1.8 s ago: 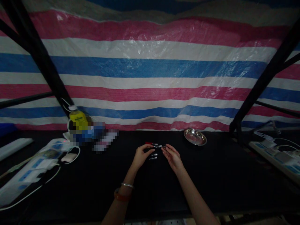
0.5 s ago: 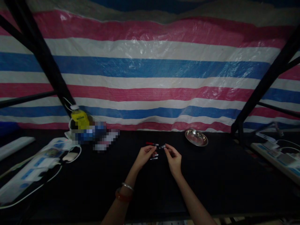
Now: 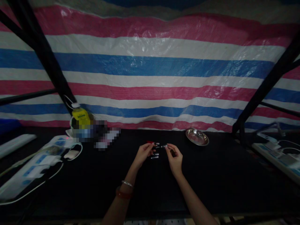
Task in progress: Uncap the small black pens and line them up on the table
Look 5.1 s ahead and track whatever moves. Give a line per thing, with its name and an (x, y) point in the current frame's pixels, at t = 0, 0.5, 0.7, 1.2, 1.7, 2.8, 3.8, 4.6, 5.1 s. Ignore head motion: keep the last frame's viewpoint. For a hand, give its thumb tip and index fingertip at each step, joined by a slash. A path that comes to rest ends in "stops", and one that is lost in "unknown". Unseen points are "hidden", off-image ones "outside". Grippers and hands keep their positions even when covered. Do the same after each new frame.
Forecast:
small black pen: (161, 146) (160, 146) (159, 146) (152, 148) (152, 151) (152, 152) (155, 153) stops
left hand: (155, 144)/(157, 146) (154, 144)/(154, 144) (153, 144)/(153, 144) (146, 143)/(146, 143) (143, 148)/(144, 147) (144, 147)/(146, 148) (154, 150)/(149, 146) (162, 154)/(165, 149) (165, 155)/(169, 150)
right hand: (167, 147)/(167, 145) (167, 147)/(168, 145) (166, 148)/(167, 146) (160, 150)/(159, 149) (159, 151)/(158, 150) (160, 151)/(158, 151) (160, 152)/(158, 151) (172, 152)/(169, 144) (172, 150)/(169, 148)

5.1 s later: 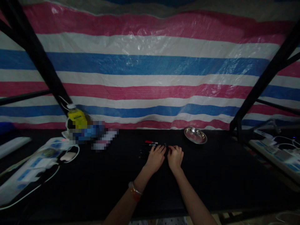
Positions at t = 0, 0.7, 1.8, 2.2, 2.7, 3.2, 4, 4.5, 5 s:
small black pen: (150, 145) (150, 145) (150, 145) (150, 145) (150, 145) (150, 145) (144, 148) (156, 147) (159, 148)
left hand: (163, 155)/(168, 149) (162, 153)/(165, 156) (158, 148)/(161, 147) (161, 150)/(163, 147) (154, 146)/(153, 143) (148, 147)/(150, 144) (144, 147)/(144, 147) (157, 148)/(158, 145) (159, 149)/(160, 146)
right hand: (171, 149)/(167, 147) (171, 148)/(169, 148) (165, 146)/(164, 145) (162, 149)/(162, 144) (165, 147)/(166, 144) (166, 147)/(166, 144) (165, 147)/(166, 144) (168, 145)/(169, 142) (164, 146)/(165, 142)

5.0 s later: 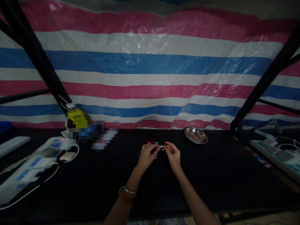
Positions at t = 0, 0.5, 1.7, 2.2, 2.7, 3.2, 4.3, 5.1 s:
small black pen: (159, 148) (159, 148) (152, 147) (150, 149) stops
left hand: (159, 149)/(160, 146) (160, 150)/(161, 147) (144, 146)/(146, 145) (143, 147)/(144, 145) (152, 152)/(153, 147) (154, 151)/(154, 148) (162, 155)/(162, 151) (167, 158)/(171, 158)
right hand: (164, 146)/(165, 142) (164, 147)/(164, 142) (160, 147)/(159, 146) (156, 148)/(156, 146) (162, 144)/(160, 143) (167, 146)/(168, 144) (168, 140)/(166, 140) (167, 141)/(167, 141)

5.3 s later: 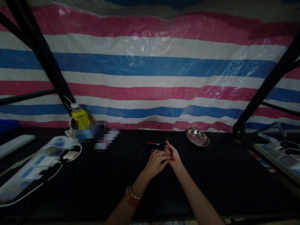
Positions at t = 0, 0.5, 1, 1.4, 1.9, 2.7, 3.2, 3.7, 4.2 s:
small red pen: (153, 144) (153, 144) (153, 144) (153, 144) (153, 144) (153, 144) (156, 146) (158, 144) (159, 145)
left hand: (169, 160)/(173, 159) (156, 147)/(158, 143) (156, 148)/(160, 145) (155, 148)/(160, 145) (158, 151)/(160, 145) (153, 147)/(152, 142) (154, 147)/(155, 144) (152, 148)/(154, 140) (157, 148)/(158, 145)
right hand: (167, 142)/(167, 143) (163, 145)/(163, 143) (162, 146)/(161, 144) (163, 146)/(162, 144) (160, 148)/(160, 144) (164, 146)/(165, 143) (164, 148)/(162, 147) (165, 145)/(164, 142) (166, 146)/(165, 140)

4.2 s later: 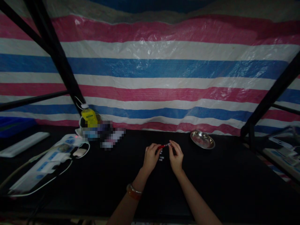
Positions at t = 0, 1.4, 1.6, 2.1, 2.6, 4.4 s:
small red pen: (163, 146) (157, 149) stops
left hand: (161, 149)/(162, 146) (150, 148)/(150, 145) stops
right hand: (170, 146)/(169, 141) (165, 149)/(163, 148) (165, 150)/(162, 148) (155, 162)/(156, 147) (154, 160)/(156, 146) (155, 157)/(157, 146)

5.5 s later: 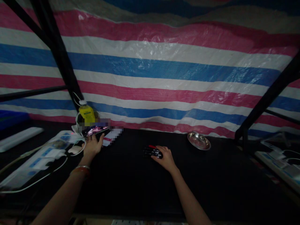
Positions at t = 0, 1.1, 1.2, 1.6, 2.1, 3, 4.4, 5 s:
right hand: (152, 157)/(155, 146) (152, 159)/(155, 146) (152, 159)/(155, 146) (154, 158)/(154, 155) (162, 146)/(162, 148) (165, 147)/(162, 150) (169, 147)/(167, 150) (167, 149)/(165, 151)

